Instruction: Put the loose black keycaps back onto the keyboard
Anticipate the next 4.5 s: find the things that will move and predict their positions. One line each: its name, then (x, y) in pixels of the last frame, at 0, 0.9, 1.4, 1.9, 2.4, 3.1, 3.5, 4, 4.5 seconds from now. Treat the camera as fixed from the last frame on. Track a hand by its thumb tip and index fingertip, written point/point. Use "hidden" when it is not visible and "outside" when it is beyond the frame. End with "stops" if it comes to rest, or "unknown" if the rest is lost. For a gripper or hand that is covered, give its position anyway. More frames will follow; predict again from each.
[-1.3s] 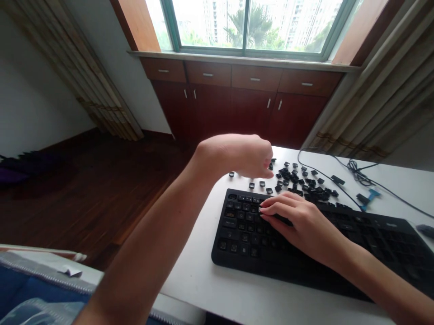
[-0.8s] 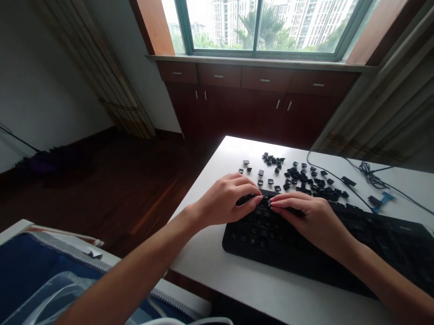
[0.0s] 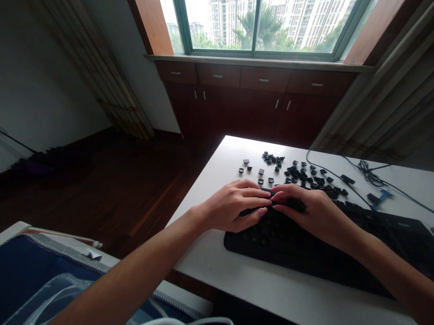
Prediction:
black keycap: hidden hidden hidden hidden (277, 159) (277, 160) (297, 156) (310, 151) (291, 168)
left hand: (263, 214)/(276, 205) (251, 196)/(254, 205) (258, 202)/(257, 211) (266, 160)/(264, 155) (269, 162)/(275, 158) (272, 167)/(273, 164) stops
right hand: (279, 207)/(271, 191) (259, 172)/(257, 171) (257, 174)/(257, 172) (280, 162)/(280, 163) (277, 163)/(278, 159) (275, 162)/(276, 160) (298, 153)/(294, 153) (315, 149)/(306, 147) (297, 172)/(288, 167)

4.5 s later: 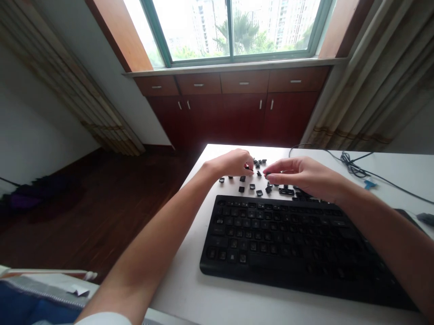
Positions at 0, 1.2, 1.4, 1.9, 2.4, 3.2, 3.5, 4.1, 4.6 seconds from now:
black keycap: (265, 175) (227, 229) (224, 232) (225, 238) (226, 236) (225, 236) (224, 236) (224, 238) hidden
right hand: (270, 180)/(264, 174) (235, 233)/(229, 239) (238, 242)/(221, 239) (237, 247)/(225, 245) (236, 246)/(228, 243) (237, 245)/(227, 242) (237, 244)/(223, 239) (236, 245)/(225, 237) (210, 200)/(217, 202)

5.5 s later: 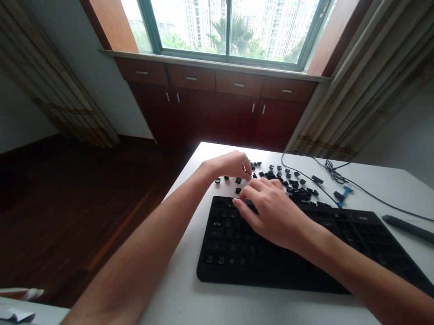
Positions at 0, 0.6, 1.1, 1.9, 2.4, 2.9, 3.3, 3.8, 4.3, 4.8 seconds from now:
left hand: (250, 178)/(251, 177) (254, 177)/(256, 175) (251, 219)/(259, 199) (268, 259)/(265, 225) (270, 258)/(266, 227) (267, 259)/(266, 226) (268, 258)/(264, 226) (266, 259)/(264, 228) (268, 259)/(265, 228) (271, 258)/(267, 228)
right hand: (237, 200)/(242, 203) (320, 195)/(319, 193) (316, 230)/(314, 225) (297, 263)/(288, 246) (300, 261)/(292, 244) (299, 258)/(293, 239) (295, 264)/(286, 243) (297, 272)/(288, 252) (296, 266)/(289, 249) (296, 266)/(289, 249)

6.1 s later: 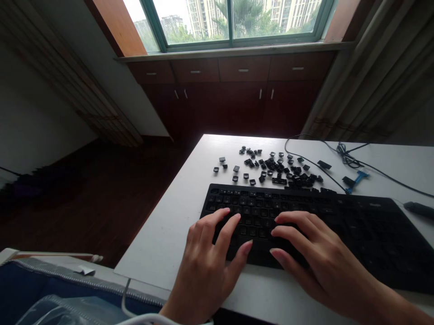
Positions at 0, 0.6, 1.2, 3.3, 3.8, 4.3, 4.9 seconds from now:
black-handled wire keycap puller: (420, 210) (420, 210) (420, 210) (297, 212) (288, 208) (282, 210) (285, 206)
left hand: (240, 241)/(239, 216) (246, 238)/(250, 212) (251, 238)/(256, 212) (253, 253)/(246, 218) (255, 257)/(249, 219) (255, 255)/(252, 218) (255, 253)/(254, 220)
right hand: (281, 252)/(275, 236) (280, 249)/(274, 233) (302, 220)/(297, 212) (290, 215)/(281, 203) (278, 212)/(271, 202) (274, 214)/(268, 212) (274, 213)/(269, 209)

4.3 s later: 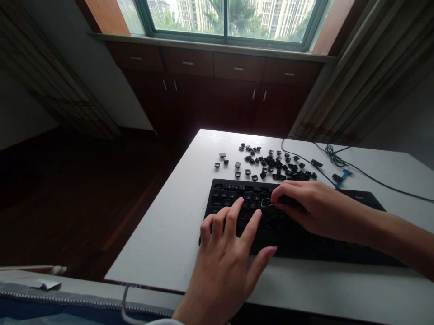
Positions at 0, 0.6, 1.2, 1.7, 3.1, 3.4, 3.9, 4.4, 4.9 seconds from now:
black-handled wire keycap puller: (290, 201) (296, 197) (292, 194) (284, 193) (298, 208) (344, 189) (292, 196) (288, 209) (380, 186)
left hand: (265, 246)/(261, 211) (265, 244)/(262, 212) (266, 243)/(263, 213) (273, 226)/(259, 189) (275, 207)/(272, 185) (284, 212)/(269, 183) (277, 217)/(268, 185) (271, 209)/(266, 184) (268, 213)/(267, 196)
right hand: (282, 205)/(275, 204) (281, 205)/(274, 202) (274, 201)/(274, 200) (272, 204)/(281, 204) (280, 193)/(285, 198) (295, 182)/(305, 188) (274, 197)/(278, 201) (273, 201)/(279, 205) (333, 181)/(331, 186)

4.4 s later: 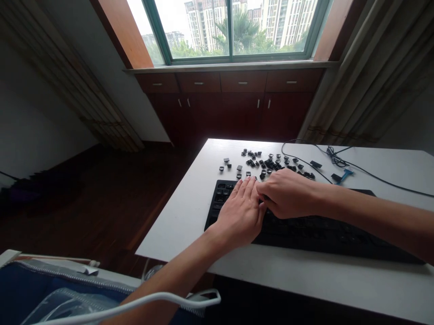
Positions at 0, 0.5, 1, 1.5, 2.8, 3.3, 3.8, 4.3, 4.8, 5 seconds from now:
black-handled wire keycap puller: (266, 196) (341, 177) (408, 203) (408, 205) (388, 203) stops
black keycap: hidden hidden hidden hidden (283, 163) (261, 196) (257, 201) hidden hidden hidden
left hand: (266, 204)/(263, 183) (261, 206)/(263, 193) (262, 182)/(263, 172) (248, 224)/(248, 201) (264, 224)/(260, 201) (248, 225)/(248, 205) (247, 226)/(247, 206) (246, 225)/(246, 206) (226, 220)/(230, 200) (231, 222)/(232, 201)
right hand: (265, 196)/(272, 200) (319, 178)/(322, 184) (387, 200)/(383, 208) (388, 201)/(396, 203) (283, 161)/(287, 162) (268, 196)/(264, 196) (265, 203)/(255, 200) (257, 176)/(259, 184) (238, 174)/(240, 176) (237, 175)/(239, 178)

